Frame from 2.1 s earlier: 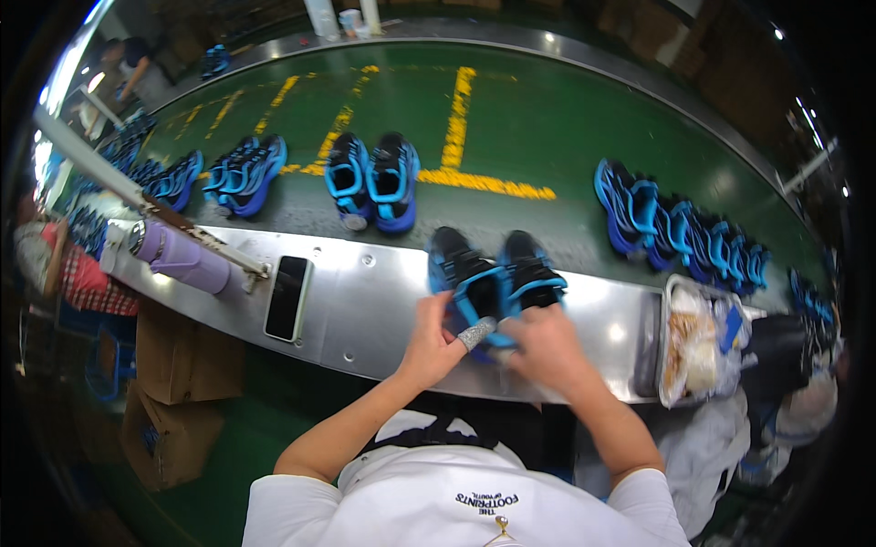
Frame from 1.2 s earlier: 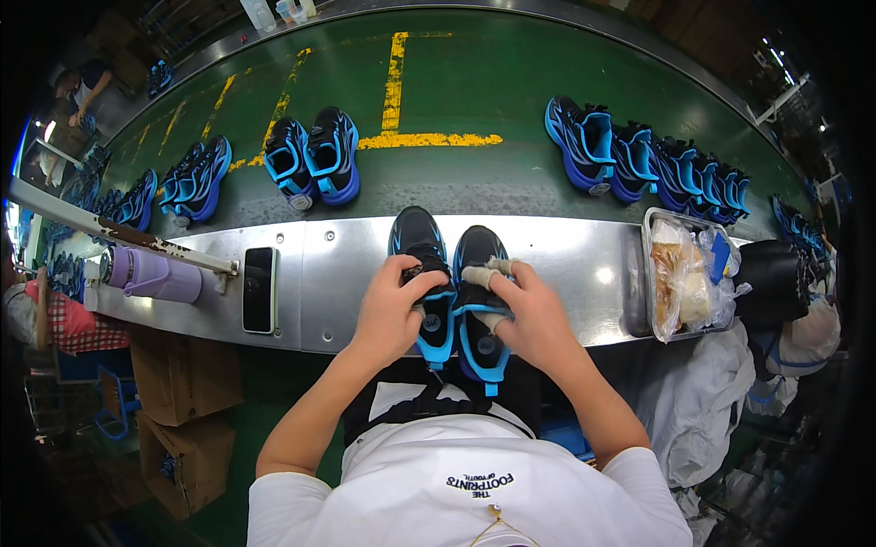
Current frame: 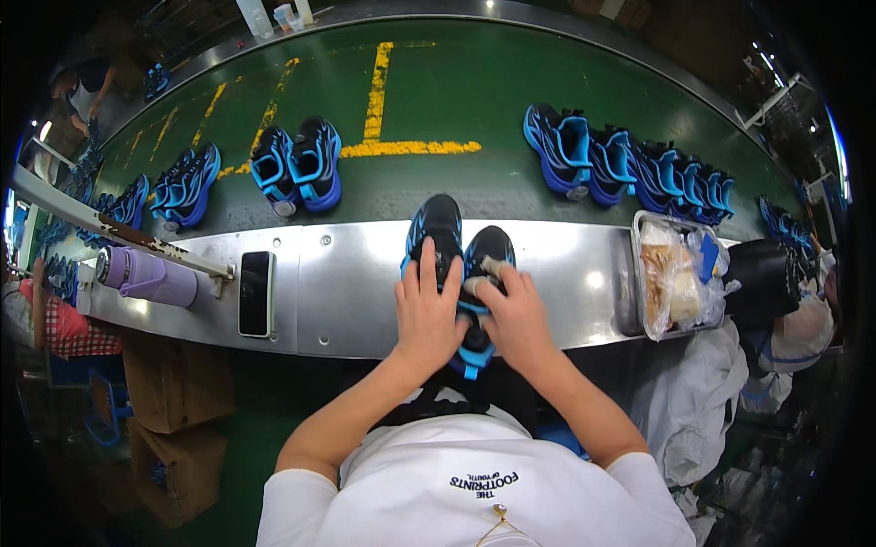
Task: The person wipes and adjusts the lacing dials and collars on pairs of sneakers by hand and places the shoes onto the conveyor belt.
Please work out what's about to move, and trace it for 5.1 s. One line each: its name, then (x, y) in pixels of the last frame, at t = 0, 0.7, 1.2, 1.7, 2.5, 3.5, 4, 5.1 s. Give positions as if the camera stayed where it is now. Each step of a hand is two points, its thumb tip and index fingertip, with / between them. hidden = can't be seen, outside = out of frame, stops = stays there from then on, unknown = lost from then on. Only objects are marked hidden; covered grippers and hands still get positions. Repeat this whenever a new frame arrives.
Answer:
black and blue sneaker: (434, 260) (446, 264) (464, 267) (449, 261) (456, 260) (459, 267) (471, 267) (458, 263)
black and blue sneaker: (485, 290) (509, 297) (521, 297) (517, 282) (518, 281) (538, 286) (540, 301) (547, 288)
left hand: (458, 319)/(459, 262) (469, 330)/(473, 272) (467, 288)/(480, 273) (453, 281)/(467, 257) (517, 322)/(540, 310) (488, 281)/(492, 279) (505, 270)/(513, 248) (548, 330)/(556, 329)
right hand: (488, 317)/(473, 286) (486, 321)/(486, 300) (478, 340)/(506, 284) (488, 309)/(512, 257) (534, 325)/(539, 278) (540, 298)/(532, 267) (549, 311)/(538, 277) (552, 313)/(537, 282)

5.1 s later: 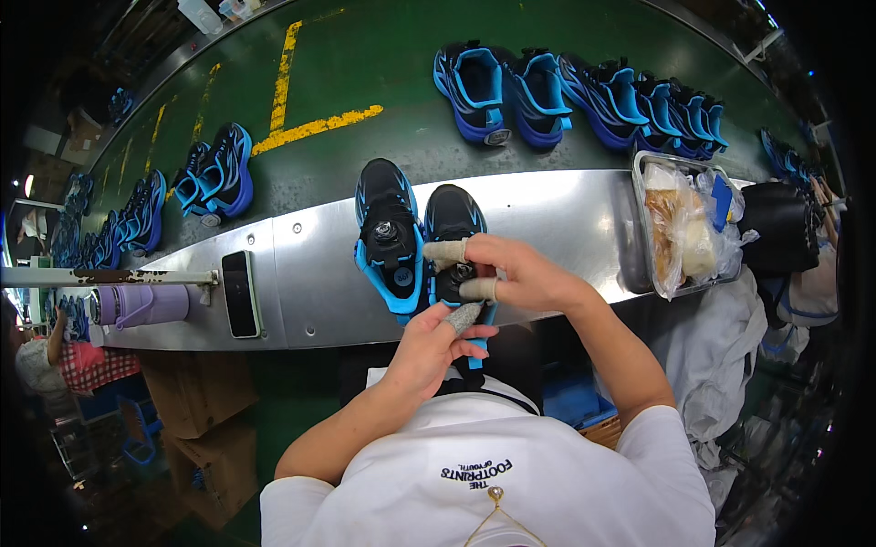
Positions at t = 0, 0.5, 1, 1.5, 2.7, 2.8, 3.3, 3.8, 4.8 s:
black and blue sneaker: (457, 260) (471, 259) (484, 255) (493, 253) (521, 255) (529, 259) (534, 261) (542, 265) (554, 253)
left hand: (466, 309)/(480, 307) (474, 310)/(487, 307) (486, 307)/(498, 305) (494, 304)/(507, 302) (516, 306)/(528, 305) (511, 311)/(524, 313) (511, 286)/(492, 274) (519, 295)/(511, 269) (540, 302)/(552, 304)
right hand: (463, 291)/(438, 256) (469, 285)/(449, 244) (482, 290)/(461, 258) (491, 286)/(467, 251) (506, 287)/(492, 254) (535, 258)/(529, 217) (510, 306)/(511, 235) (519, 304)/(517, 237) (546, 285)/(539, 257)

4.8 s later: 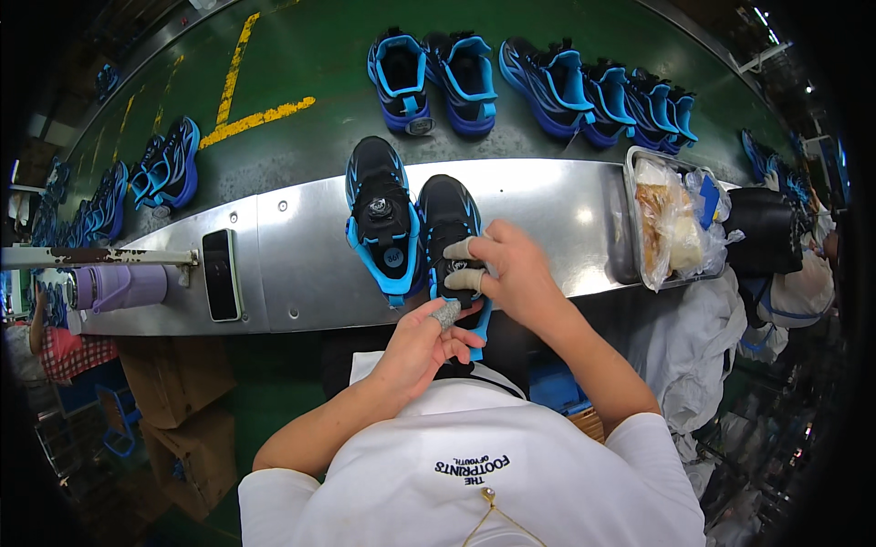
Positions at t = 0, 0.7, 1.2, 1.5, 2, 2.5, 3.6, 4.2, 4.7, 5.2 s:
black and blue sneaker: (382, 216) (408, 236) (415, 235) (420, 237) (431, 237) (438, 236) (454, 233) (456, 235) (467, 236) (478, 231)
black and blue sneaker: (453, 253) (529, 263) stops
left hand: (451, 303)/(469, 305) (412, 239)/(411, 207) (420, 250)/(427, 216) (425, 244)/(436, 208) (430, 243)/(436, 207) (448, 259)/(453, 222) (471, 255)/(467, 228) (432, 227)/(439, 213) (467, 252)/(458, 234) (465, 242)/(448, 235)
right hand: (459, 285)/(454, 255) (375, 163)/(381, 139) (380, 166)/(385, 146) (384, 167)/(392, 150) (390, 165)/(395, 148) (397, 163)/(402, 149) (412, 160)/(411, 149) (423, 158)/(421, 148) (425, 165)/(423, 148) (503, 254)/(474, 200)

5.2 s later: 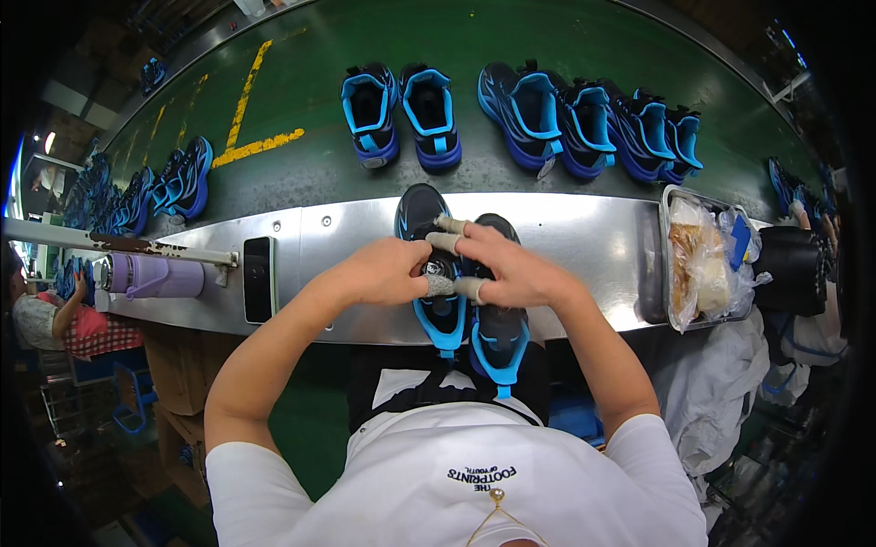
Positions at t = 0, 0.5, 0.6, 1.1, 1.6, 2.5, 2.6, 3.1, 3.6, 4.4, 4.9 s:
black and blue sneaker: (431, 269) (441, 268) (442, 268) (454, 271) (452, 257) (413, 182) (367, 135) (300, 134) stops
black and blue sneaker: (498, 304) (498, 304) (498, 304) (498, 304) (520, 293) (462, 174) (415, 121) (351, 123) stops
black and blue sneaker: (370, 115) (370, 115) (370, 115) (370, 115) (370, 115) (547, 96) (555, 97) (484, 182) (459, 252) (460, 251) (468, 253)
black and blue sneaker: (431, 118) (431, 118) (431, 118) (431, 118) (431, 118) (594, 123) (598, 125) (538, 200) (519, 256) (516, 251) (524, 259)
left hand: (425, 279)/(411, 270) (440, 288)/(438, 261) (439, 289)/(444, 259) (439, 281)/(456, 255) (503, 375)/(537, 335) (413, 176)/(404, 174) (374, 137)/(365, 135) (449, 213)/(428, 167) (431, 251)/(452, 222) (456, 277)/(479, 243) (466, 298)/(482, 257)
right hand: (459, 295)/(435, 236) (454, 303)/(442, 246) (454, 306)/(441, 245) (454, 263)/(443, 235) (439, 175)/(448, 142) (558, 138)/(575, 127) (560, 138)/(576, 128) (497, 242)/(508, 229) (520, 277)/(505, 246) (527, 260)/(514, 226) (545, 286)/(525, 258)

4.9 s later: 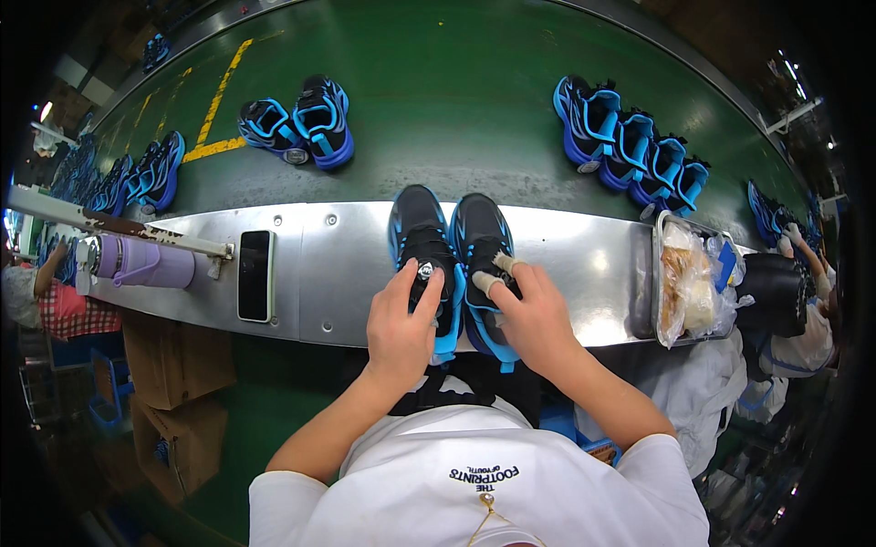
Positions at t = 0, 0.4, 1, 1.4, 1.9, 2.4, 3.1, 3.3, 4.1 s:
black and blue sneaker: (423, 269) (427, 273) (434, 276) (440, 275) (451, 271) (453, 275) (470, 268) (478, 271) (491, 266)
black and blue sneaker: (485, 278) (489, 291) (493, 300) (500, 301) (513, 308) (514, 314) (548, 293) (553, 296) (558, 300)
left hand: (422, 314)/(439, 273) (454, 297)/(459, 271) (471, 268)/(468, 256) (477, 273)/(482, 252) (482, 267)/(489, 242) (479, 270)/(484, 246) (479, 277)/(486, 250) (494, 286)/(496, 272) (527, 343)/(532, 313)
right hand: (506, 307)/(485, 277) (506, 331)/(496, 306) (520, 305)/(501, 290) (544, 299)/(526, 275) (542, 308)/(528, 284) (544, 319)/(532, 290) (545, 314)/(531, 271) (553, 320)/(535, 281) (559, 284)/(548, 260)

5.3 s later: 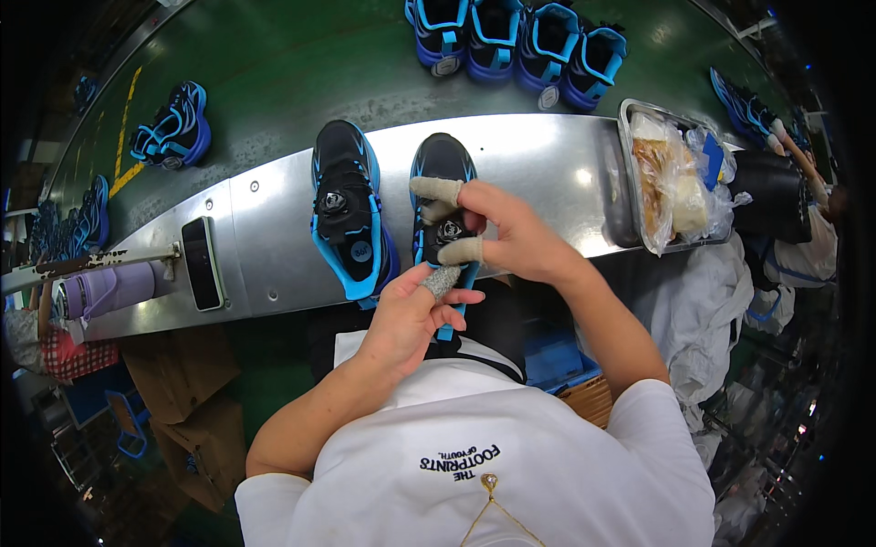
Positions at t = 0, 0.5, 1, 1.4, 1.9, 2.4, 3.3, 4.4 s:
black and blue sneaker: (350, 212) (350, 212) (350, 212) (350, 212) (350, 212) (350, 212) (390, 221) (390, 221)
black and blue sneaker: (443, 223) (450, 223) (456, 224) (455, 225) (458, 224) stops
left hand: (446, 276)/(462, 268) (453, 271)/(467, 266) (449, 279)/(465, 280) (456, 236)/(431, 224) (446, 248)/(460, 217) (457, 243)/(467, 210) (392, 229)/(400, 183) (392, 231)/(400, 212)
right hand: (450, 249)/(434, 210) (454, 256)/(427, 206) (473, 237)/(461, 178) (444, 264)/(462, 179) (478, 251)/(475, 181) (460, 225)/(463, 171) (344, 140)/(353, 124) (345, 156)/(350, 136)

